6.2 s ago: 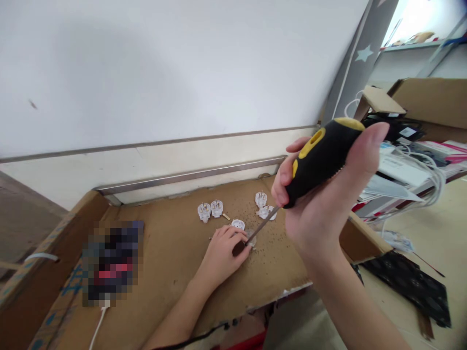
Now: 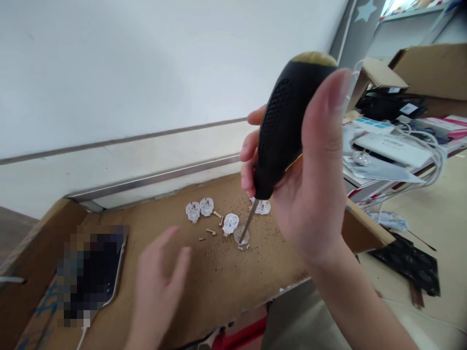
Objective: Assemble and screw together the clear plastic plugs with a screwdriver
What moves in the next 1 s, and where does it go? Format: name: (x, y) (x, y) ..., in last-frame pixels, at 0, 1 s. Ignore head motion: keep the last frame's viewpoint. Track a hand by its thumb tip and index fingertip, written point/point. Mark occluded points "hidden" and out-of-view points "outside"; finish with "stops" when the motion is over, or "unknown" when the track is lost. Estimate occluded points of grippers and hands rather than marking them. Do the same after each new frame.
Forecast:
black and yellow screwdriver: (279, 136) (299, 141)
left hand: (181, 255)/(174, 230) (241, 245)/(244, 245)

